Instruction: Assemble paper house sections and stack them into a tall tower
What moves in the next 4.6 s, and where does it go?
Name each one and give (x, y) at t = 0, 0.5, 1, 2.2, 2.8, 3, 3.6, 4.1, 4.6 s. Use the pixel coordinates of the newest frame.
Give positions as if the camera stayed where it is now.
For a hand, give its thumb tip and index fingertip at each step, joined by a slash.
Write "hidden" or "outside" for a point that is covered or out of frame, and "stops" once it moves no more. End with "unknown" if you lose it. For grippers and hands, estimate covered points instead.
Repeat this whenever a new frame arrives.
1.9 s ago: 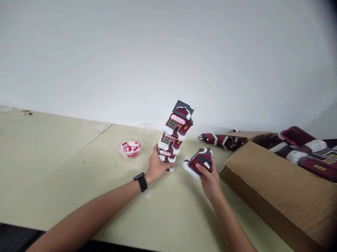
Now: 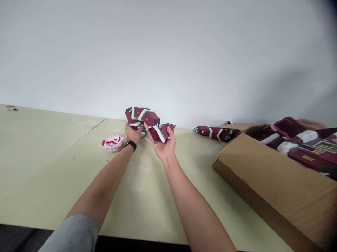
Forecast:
stack of red snowy toy houses: (142, 118) (134, 128) stops
single red toy house with white base: (161, 133) (159, 135) (161, 132) (164, 160) (161, 165) (160, 164) (158, 160) stops
small red-and-white striped awning: hidden hidden hidden (127, 138) (148, 155) (145, 150) (145, 154) (150, 159) (150, 159)
left hand: (141, 129)/(131, 124) (134, 131)/(126, 127) (137, 126)/(139, 128) (132, 137)/(128, 138) (150, 155)/(150, 156) (148, 150)/(147, 155) (149, 152)/(147, 158) (153, 156)/(151, 159) (153, 156)/(152, 160)
right hand: (167, 129)/(162, 129) (163, 130)/(161, 130) (165, 127)/(162, 128) (162, 159)/(168, 151) (166, 158)/(155, 159) (166, 157)/(155, 159) (153, 169)/(162, 151) (153, 174)/(161, 153) (153, 174)/(161, 154)

